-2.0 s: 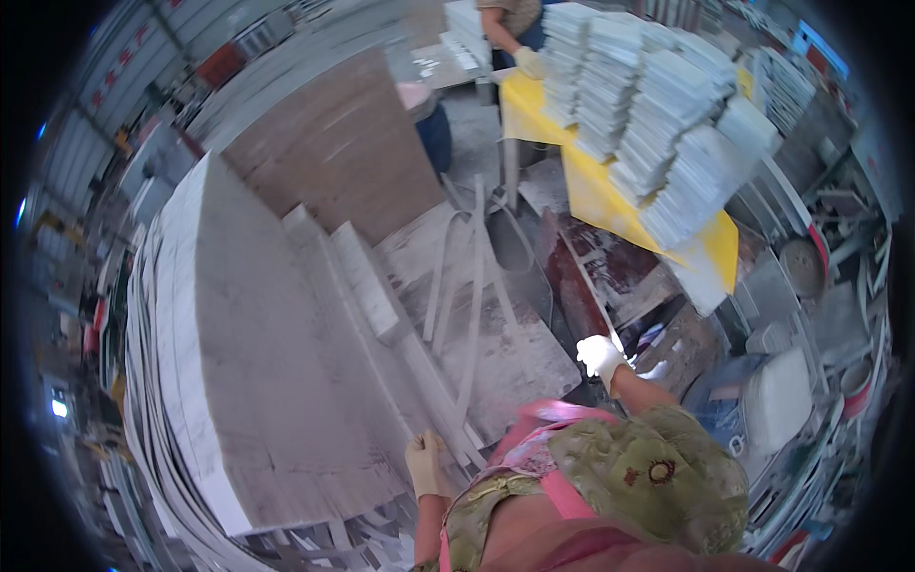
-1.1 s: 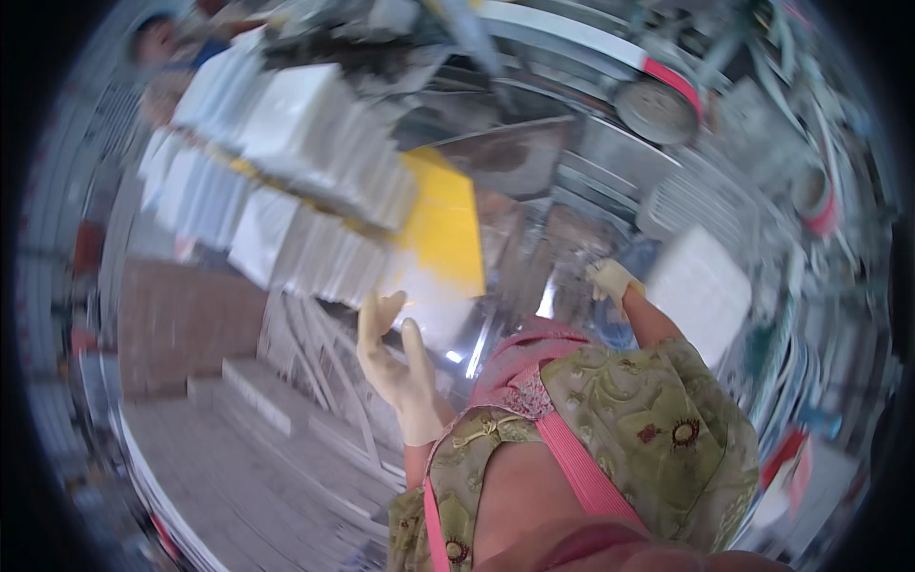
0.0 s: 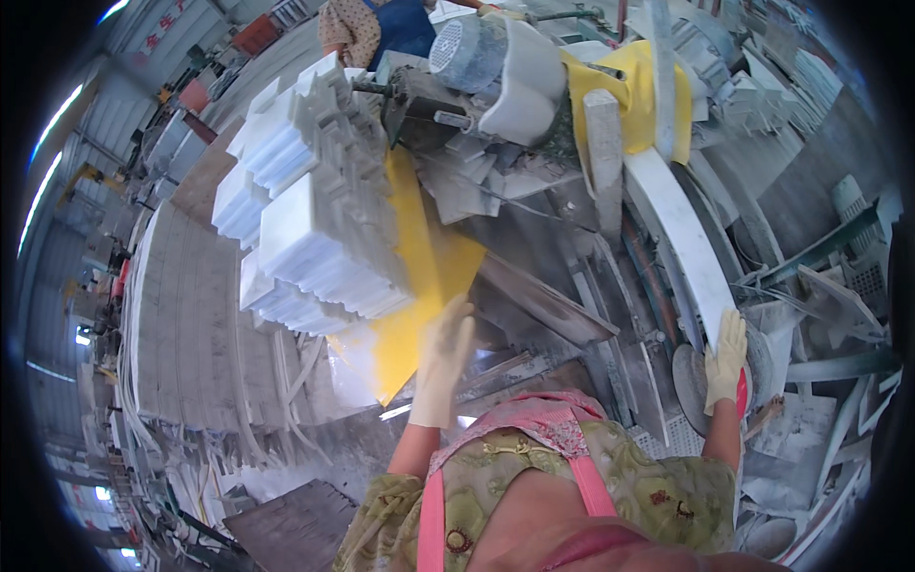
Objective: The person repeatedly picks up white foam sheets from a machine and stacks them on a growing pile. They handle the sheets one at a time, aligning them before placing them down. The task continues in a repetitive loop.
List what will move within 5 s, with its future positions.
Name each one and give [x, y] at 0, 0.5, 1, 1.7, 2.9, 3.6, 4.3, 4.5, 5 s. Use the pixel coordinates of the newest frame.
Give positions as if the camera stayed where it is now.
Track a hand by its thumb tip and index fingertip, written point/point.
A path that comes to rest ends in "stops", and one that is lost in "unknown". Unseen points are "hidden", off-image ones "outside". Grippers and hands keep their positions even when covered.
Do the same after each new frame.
bunch of white square tiles: [723, 326] [724, 326] [714, 308] [716, 260] [382, 352] [364, 355] stops
bunch of white square tiles: hidden hidden hidden hidden [691, 290] [704, 272] [713, 289] [710, 281] [708, 265]
left hand: [470, 322]/[460, 296] [425, 310]/[419, 301] [426, 312]/[422, 302] [431, 310]/[425, 299] [381, 347]/[368, 347] [369, 348]/[354, 344] [377, 355]/[360, 351] [373, 356]/[356, 351] [369, 357]/[354, 354]
right hand: [711, 350]/[729, 311] [721, 348]/[733, 313] [722, 330]/[721, 285] [706, 276]/[713, 266] [411, 374]/[408, 344] [690, 277]/[706, 254] [701, 320]/[703, 272] [690, 299]/[696, 261] [692, 275]/[687, 244]

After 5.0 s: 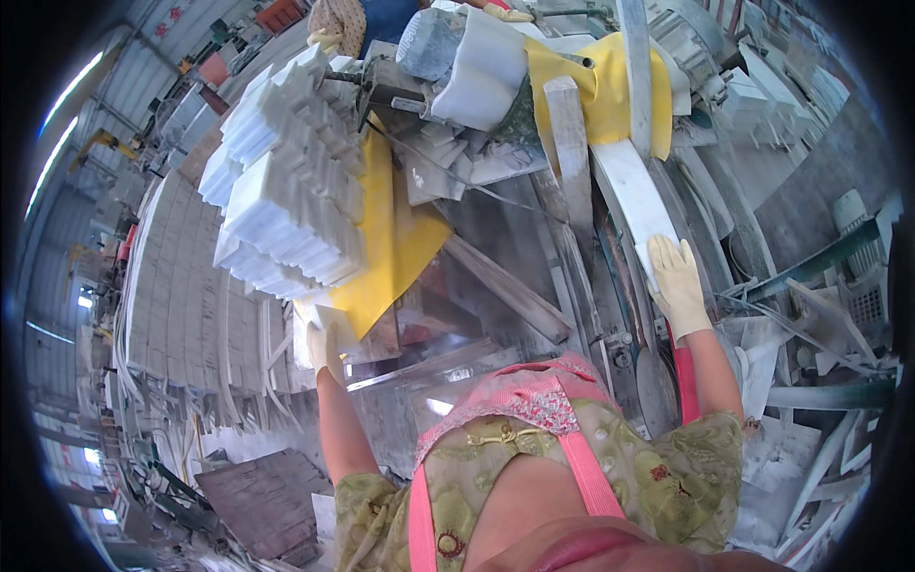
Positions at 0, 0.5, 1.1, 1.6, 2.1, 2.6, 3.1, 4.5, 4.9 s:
bunch of white square tiles: [329, 326] [326, 326] [328, 319] [325, 307] [324, 309] [326, 325] [324, 324] stops
bunch of white square tiles: [662, 259] [646, 243] [353, 312] [296, 340] hidden hidden hidden hidden hidden
bunch of white square tiles: hidden hidden hidden hidden [640, 224] [629, 181] [625, 174] [671, 301] [674, 308]
left hand: [330, 325]/[319, 321] [334, 324]/[328, 322] [325, 316]/[327, 322] [333, 301]/[340, 319] [336, 305]/[320, 308] [324, 318]/[313, 318] [325, 319]/[315, 313] [332, 306]/[321, 309] [325, 304]/[318, 300]
right hand: [658, 274]/[654, 240] [656, 259]/[646, 225] [415, 267]/[419, 262] [322, 338]/[337, 311] [523, 252]/[526, 236] [602, 163]/[625, 155] [606, 169]/[628, 161] [654, 329]/[668, 277] [671, 344]/[677, 302]

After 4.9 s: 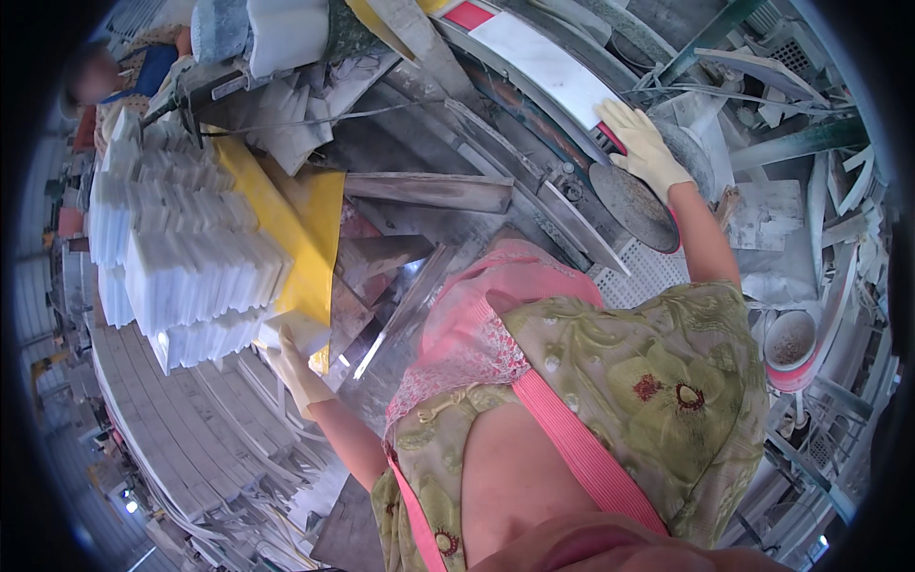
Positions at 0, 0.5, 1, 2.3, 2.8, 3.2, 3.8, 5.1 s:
bunch of white square tiles: [290, 333] [288, 336] [288, 339] [277, 318] [289, 330] [288, 333] [287, 329] [287, 321]
bunch of white square tiles: [600, 114] [587, 82] [547, 69] [297, 313] hidden hidden hidden hidden
white square tile: hidden hidden [510, 41] [510, 41] [518, 53] [536, 70] [548, 72] [303, 311]
left hand: [278, 323]/[271, 325] [280, 328]/[272, 332] [281, 330]/[271, 334] [299, 301]/[272, 319] [292, 322]/[262, 335] [296, 322]/[269, 341] [293, 317]/[263, 338] [293, 310]/[274, 329]
right hand: [616, 151]/[599, 109] [596, 96]/[582, 67] [561, 85]/[538, 50] [326, 348]/[321, 326] [505, 42]/[509, 25] [522, 64]/[521, 45] [548, 79]/[534, 58] [307, 318]/[293, 289]

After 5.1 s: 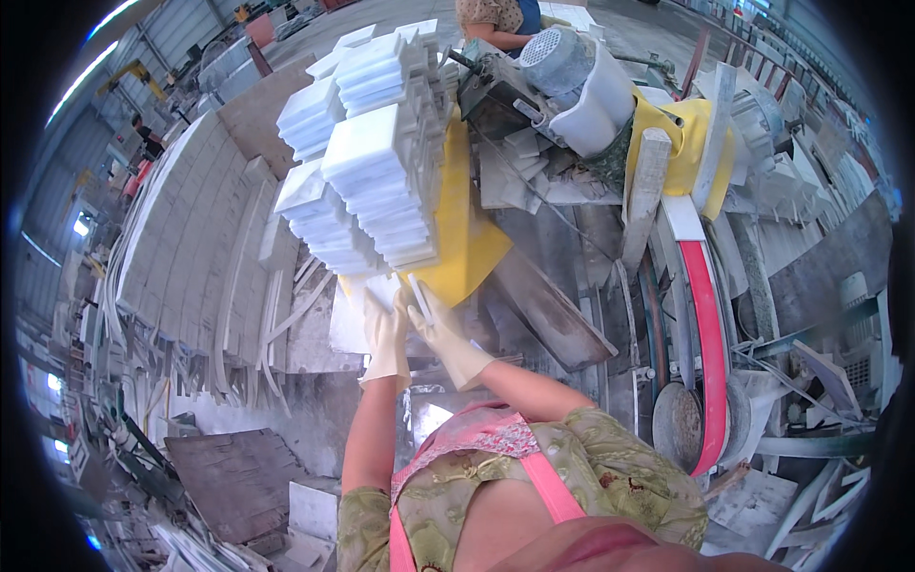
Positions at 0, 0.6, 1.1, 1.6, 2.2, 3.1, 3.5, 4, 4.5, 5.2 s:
white square tile: [682, 217] [682, 217] [682, 217] [682, 217] [684, 234] [695, 286] [695, 294] [698, 297] [703, 302] [703, 306]
left hand: [399, 291]/[364, 286] [402, 291]/[366, 284] [410, 294]/[372, 287] [410, 294]/[356, 294] [393, 293]/[345, 293] [396, 291]/[354, 292] [403, 292]/[357, 289] unknown
right hand: [408, 307]/[416, 278] [419, 329]/[416, 281] [419, 315]/[418, 285] [442, 323]/[442, 304] [670, 228]/[689, 221] [681, 289]/[698, 270] [677, 277]/[703, 264] [682, 278]/[703, 273] [677, 288]/[689, 277] [699, 360]/[711, 319]

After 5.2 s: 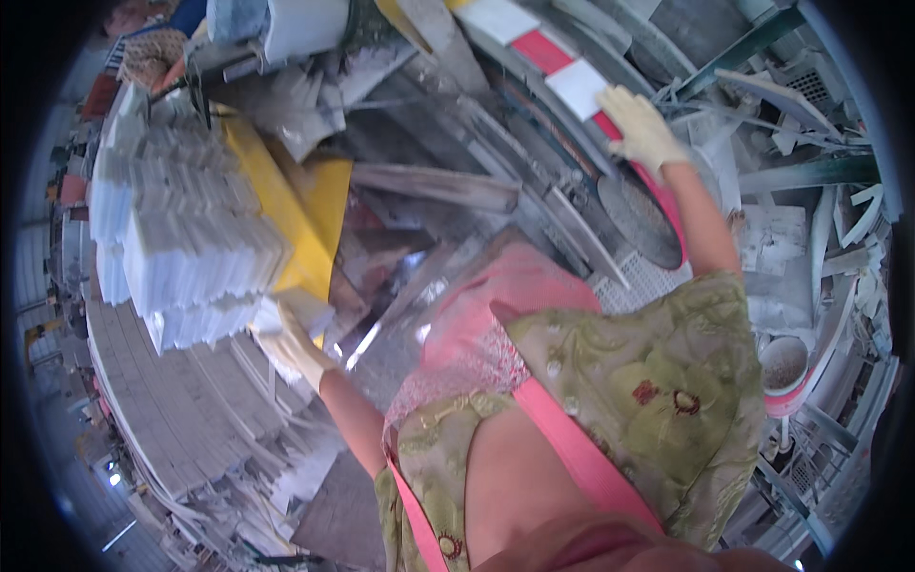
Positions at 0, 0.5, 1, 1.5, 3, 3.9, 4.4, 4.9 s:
white square tile: [578, 87] [583, 67] [285, 300] hidden hidden hidden hidden hidden
white square tile: [500, 20] [500, 20] [500, 20] [500, 20] [589, 99] [318, 257] hidden hidden
left hand: [284, 301]/[259, 320] [287, 297]/[261, 329] [288, 298]/[267, 321] [295, 295]/[261, 322] [289, 300]/[259, 326] [293, 295]/[256, 324] [299, 289]/[255, 318] [302, 290]/[259, 320]
right hand: [615, 141]/[599, 93] [571, 89]/[579, 74] [306, 298]/[293, 278] [336, 294]/[318, 267] [592, 125]/[573, 85] [354, 221]/[344, 218] [323, 323]/[299, 288] [350, 294]/[294, 271]

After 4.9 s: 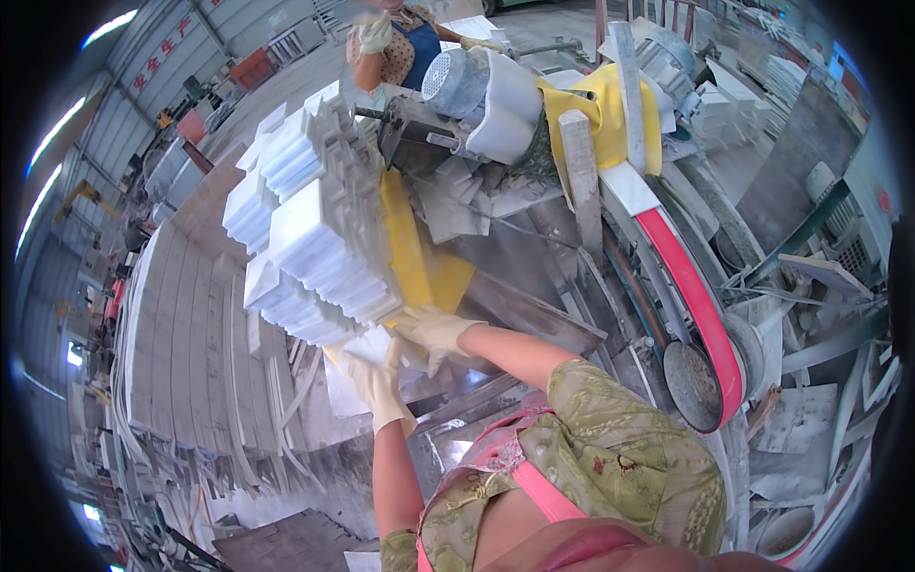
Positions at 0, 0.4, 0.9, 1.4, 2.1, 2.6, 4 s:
bunch of white square tiles: [372, 345] [372, 346] [371, 347] [370, 351] [361, 366] [366, 361] [373, 354]
bunch of white square tiles: [631, 190] [631, 190] [631, 190] [631, 190] [636, 201] [651, 223] [680, 276]
left hand: [396, 344]/[340, 347] [396, 345]/[342, 350] [394, 345]/[341, 351] [385, 344]/[339, 342] [374, 363]/[326, 366] [380, 354]/[331, 359] [386, 346]/[337, 348]
right hand: [433, 370]/[394, 326] [422, 376]/[386, 325] [431, 371]/[402, 336] [588, 233]/[590, 234] [604, 193]/[625, 176] [628, 223]/[648, 203] [690, 339]/[686, 294]

